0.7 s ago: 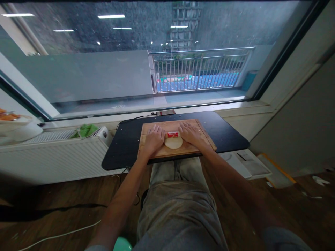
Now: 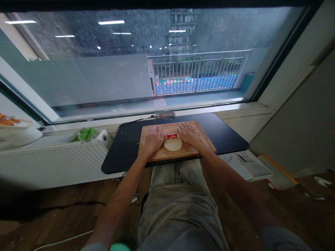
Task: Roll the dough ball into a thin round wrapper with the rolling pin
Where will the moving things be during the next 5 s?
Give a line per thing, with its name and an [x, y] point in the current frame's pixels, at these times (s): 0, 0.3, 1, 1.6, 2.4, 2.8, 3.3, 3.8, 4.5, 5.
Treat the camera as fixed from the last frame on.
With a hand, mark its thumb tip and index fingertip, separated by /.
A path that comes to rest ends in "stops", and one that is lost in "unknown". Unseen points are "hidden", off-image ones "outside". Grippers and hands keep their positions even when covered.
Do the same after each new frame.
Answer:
wooden rolling pin with red label: [172, 136] [174, 140] [173, 143] [176, 146] [174, 143] [174, 140] [175, 140] [173, 136] [173, 136] [175, 142]
left hand: [163, 133]/[163, 132] [164, 140]/[163, 135] [164, 146]/[163, 138] [161, 142]/[162, 146] [163, 135]/[162, 126] [163, 134]/[162, 126] [162, 131]/[161, 123] [163, 128]/[162, 121] [164, 130]/[164, 122] [166, 138]/[164, 135]
right hand: [181, 131]/[178, 126] [181, 136]/[180, 130] [181, 141]/[183, 132] [183, 144]/[182, 140] [183, 135]/[182, 129] [183, 135]/[180, 129] [183, 133]/[179, 128] [182, 129]/[180, 122] [182, 129]/[179, 122] [182, 138]/[180, 133]

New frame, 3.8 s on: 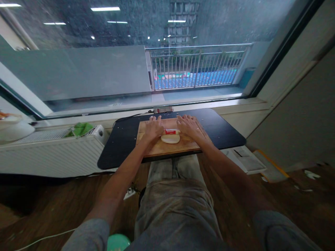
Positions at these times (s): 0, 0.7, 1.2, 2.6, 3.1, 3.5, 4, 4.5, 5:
wooden rolling pin with red label: [171, 131] [171, 131] [172, 138] [171, 131] [171, 138] [172, 139] [171, 132] [172, 135] [172, 139]
left hand: [160, 123]/[160, 116] [162, 126]/[161, 117] [163, 133]/[161, 130] [164, 126]/[162, 120] [162, 133]/[161, 134] [162, 138]/[162, 133] [163, 128]/[163, 127] [163, 130]/[162, 134] [164, 137]/[162, 130]
right hand: [180, 124]/[178, 117] [179, 124]/[177, 118] [180, 133]/[177, 128] [179, 125]/[175, 121] [181, 130]/[181, 127] [181, 133]/[181, 130] [179, 127]/[176, 123] [179, 129]/[179, 126] [179, 133]/[181, 127]

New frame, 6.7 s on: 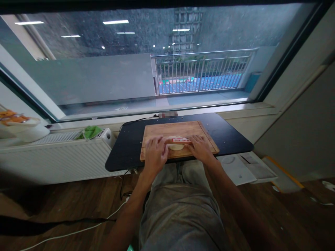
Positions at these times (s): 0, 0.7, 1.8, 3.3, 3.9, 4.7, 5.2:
wooden rolling pin with red label: [180, 140] [184, 128] [185, 125] [181, 129] [180, 127] [179, 143] [180, 143]
left hand: [165, 145]/[167, 139] [177, 146]/[174, 148] [174, 148]/[169, 153] [177, 140]/[174, 141] [175, 140]/[172, 141] [163, 138]/[165, 130] [167, 133]/[166, 127]
right hand: [186, 143]/[185, 138] [192, 134]/[193, 130] [192, 133]/[192, 129] [187, 143]/[185, 138] [185, 139]/[184, 136] [187, 141]/[187, 141] [190, 132]/[190, 132]

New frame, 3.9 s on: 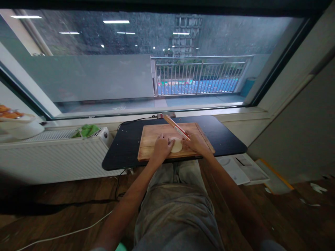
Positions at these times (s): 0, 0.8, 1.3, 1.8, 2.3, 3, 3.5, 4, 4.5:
wooden rolling pin with red label: [178, 128] [176, 144] [178, 144] [178, 139] [178, 145] [177, 139] [178, 142] [178, 140] [177, 138]
left hand: [173, 140]/[169, 141] [161, 138]/[163, 131] [165, 133]/[164, 127] [164, 133]/[165, 127] [164, 141]/[166, 138] [168, 138]/[167, 131] [167, 135]/[166, 139] [168, 133]/[168, 132] [166, 133]/[165, 137]
right hand: [182, 140]/[181, 137] [184, 142]/[184, 142] [187, 133]/[188, 134] [189, 131]/[188, 130] [191, 139]/[190, 132] [187, 134]/[183, 131] [187, 138]/[186, 138] [183, 136]/[182, 136] [174, 153]/[171, 137]

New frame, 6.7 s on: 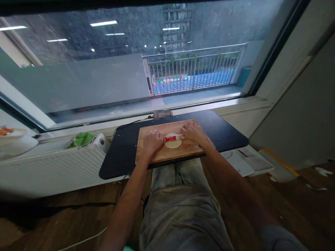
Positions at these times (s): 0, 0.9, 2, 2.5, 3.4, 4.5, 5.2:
left hand: [162, 134]/[161, 137] [160, 134]/[160, 134] [161, 137]/[161, 137] [160, 134]/[160, 137] [164, 137]/[163, 136] [168, 140]/[164, 137] [167, 146]/[163, 141]
right hand: [184, 131]/[183, 131] [185, 132]/[184, 132] [185, 133]/[185, 136] [185, 131]/[184, 131] [185, 132]/[185, 134] [179, 140]/[181, 134] [181, 142]/[182, 138]

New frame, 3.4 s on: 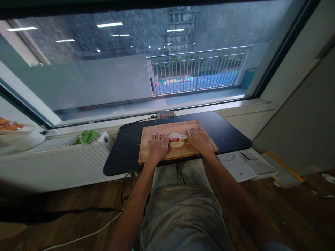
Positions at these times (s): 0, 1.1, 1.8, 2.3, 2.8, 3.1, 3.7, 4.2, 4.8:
left hand: [167, 137]/[166, 136] [171, 140]/[167, 137] [170, 146]/[166, 141] [170, 141]/[167, 137] [170, 136]/[166, 135] [170, 143]/[166, 140] [170, 139]/[167, 134] stops
right hand: [188, 132]/[188, 134] [181, 140]/[184, 135] [184, 143]/[185, 139] [183, 140]/[183, 136] [182, 136]/[182, 132] [184, 141]/[184, 138] [182, 137]/[181, 132] [181, 137]/[182, 134] [183, 140]/[184, 136]

